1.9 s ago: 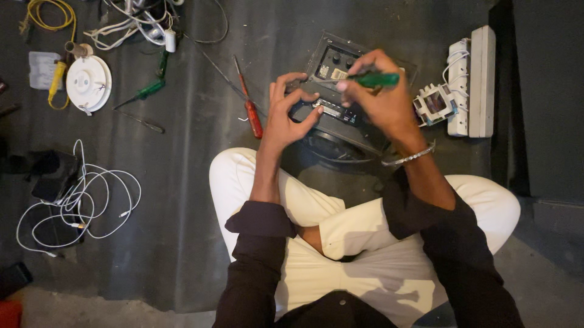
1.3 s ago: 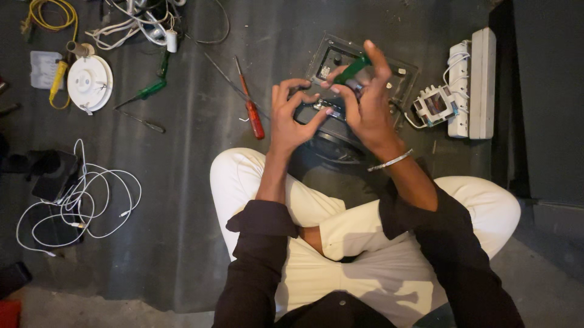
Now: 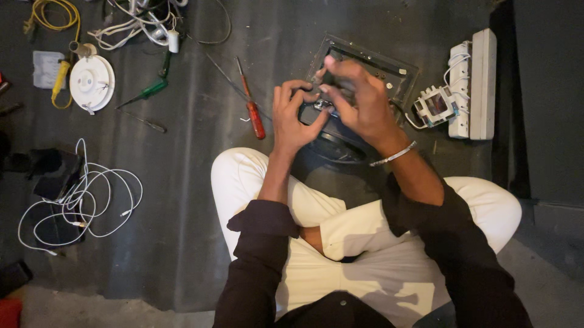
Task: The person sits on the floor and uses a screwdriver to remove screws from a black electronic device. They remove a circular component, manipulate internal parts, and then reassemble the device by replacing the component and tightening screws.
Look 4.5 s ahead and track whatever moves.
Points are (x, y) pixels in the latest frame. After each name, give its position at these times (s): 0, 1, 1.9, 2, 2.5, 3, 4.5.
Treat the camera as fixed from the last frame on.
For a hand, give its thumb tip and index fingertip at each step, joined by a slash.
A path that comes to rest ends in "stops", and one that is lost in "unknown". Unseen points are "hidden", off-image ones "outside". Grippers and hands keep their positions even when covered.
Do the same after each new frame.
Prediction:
right hand: (325, 89)/(329, 60) (316, 95)/(314, 80) (325, 82)/(337, 67) (330, 83)/(334, 71) (324, 94)/(324, 81) (324, 89)/(320, 73) (325, 83)/(319, 68)

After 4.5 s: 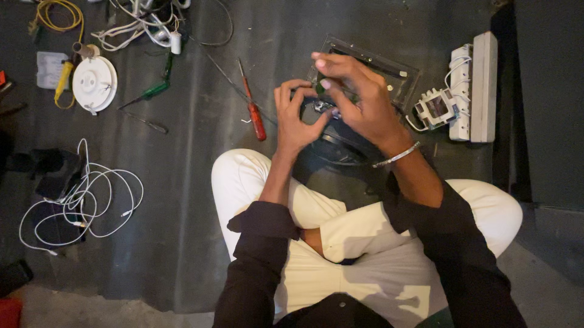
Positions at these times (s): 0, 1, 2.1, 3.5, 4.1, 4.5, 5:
green-handled screwdriver: (322, 86) hidden hidden hidden (373, 52) (352, 97) (347, 98)
left hand: (332, 111)/(315, 95) (319, 101)/(318, 92) (318, 98)/(318, 90) (319, 99)/(317, 94) (307, 105)/(319, 96) (308, 105)/(320, 96) (313, 104)/(318, 96)
right hand: (326, 84)/(321, 69) (330, 85)/(325, 74) (320, 88)/(324, 75) (319, 89)/(324, 74) (363, 54)/(367, 37) (339, 115)/(348, 100) (336, 106)/(345, 101)

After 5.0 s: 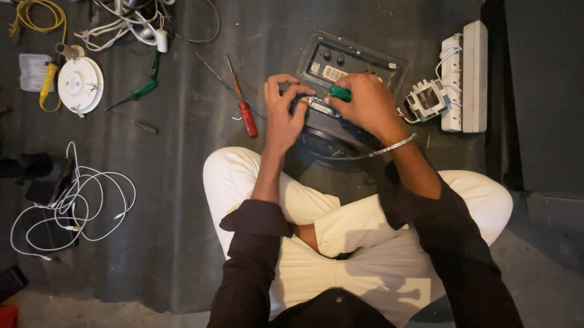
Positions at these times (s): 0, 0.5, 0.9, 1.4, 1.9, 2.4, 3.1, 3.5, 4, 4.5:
black power cable: (214, 74) (214, 74) (214, 74) (214, 74) (214, 74) (214, 74) (214, 74) (214, 74) (215, 74) (249, 61)
left hand: (304, 101)/(309, 92) (307, 99)/(308, 92) (309, 99)/(308, 93) (307, 97)/(308, 93) (308, 98)/(308, 93) (310, 99)/(308, 93) (310, 101)/(308, 94) (311, 98)/(306, 92) (263, 107)/(263, 100) (297, 101)/(300, 83)

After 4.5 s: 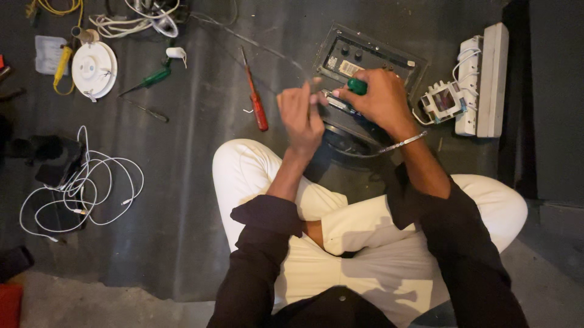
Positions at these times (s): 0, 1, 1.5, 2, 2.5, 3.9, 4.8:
green-handled screwdriver: (356, 87) (368, 76) (420, 53) (428, 63) (432, 60) (415, 89) (432, 84)
black power cable: (269, 50) (274, 46) (278, 53) (275, 26) stops
left hand: (313, 94)/(317, 75) (274, 77)/(272, 61) (275, 88)/(268, 85) (298, 79)/(301, 80) (304, 84)/(303, 71) (311, 80)/(309, 77) (297, 75)/(313, 79)
right hand: (336, 94)/(356, 93) (347, 84)/(351, 76) (391, 70)/(429, 37) (401, 68)/(428, 62) (412, 60)/(421, 49) (402, 90)/(403, 81) (413, 70)/(439, 64)

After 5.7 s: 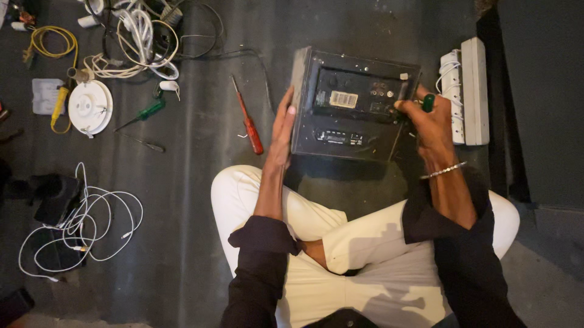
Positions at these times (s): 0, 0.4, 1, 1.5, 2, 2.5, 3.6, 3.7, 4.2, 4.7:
black speaker box: (352, 105) (333, 98) (335, 99) (334, 98) (334, 96) (335, 102) (344, 112) (342, 111) stops
green-handled screwdriver: (427, 103) (406, 109) (407, 107) (403, 108) (408, 100) (410, 101) (424, 101) (421, 101) (404, 100) (416, 96)
left hand: (291, 107)/(291, 88) (270, 100)/(277, 83) (272, 100)/(277, 84) (284, 105)/(278, 81) (258, 104)/(267, 77) (283, 110)/(299, 113) (284, 104)/(277, 101) (279, 109)/(272, 102) (264, 117)/(281, 105) (267, 99)/(271, 95)
right hand: (397, 104)/(396, 91) (372, 114)/(381, 80) (375, 106)/(381, 86) (376, 101)/(382, 86) (386, 87)/(401, 60) (387, 86)/(389, 73) (406, 84)/(412, 108) (407, 79)/(411, 102) (399, 83)/(391, 90) (394, 81)/(403, 76)

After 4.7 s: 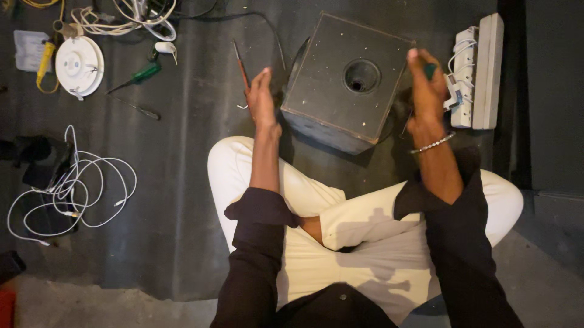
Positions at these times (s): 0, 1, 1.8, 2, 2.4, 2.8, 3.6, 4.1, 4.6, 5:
black speaker box: (347, 84) (351, 91) (352, 88) (353, 87) (350, 88) (336, 90) (327, 81) stops
green-handled screwdriver: (427, 75) (421, 77) (375, 95) (460, 79) (438, 74) (417, 91) (362, 104) (327, 95) (332, 96) (321, 101)
left hand: (269, 68)/(272, 65) (321, 91)/(301, 59) (321, 88)/(304, 58) (354, 99)/(353, 81) (363, 96)/(360, 92) (338, 93)/(333, 88) (354, 85)/(364, 78) (320, 90)/(334, 98) (328, 86)/(338, 96) (309, 88)/(322, 95)
right hand: (406, 57)/(415, 52) (395, 77)/(415, 48) (359, 100)/(367, 78) (455, 61)/(435, 61) (473, 43)/(438, 65) (410, 94)/(421, 82) (366, 100)/(363, 93) (337, 119)/(335, 135) (338, 112)/(329, 117) (326, 122)/(328, 125)

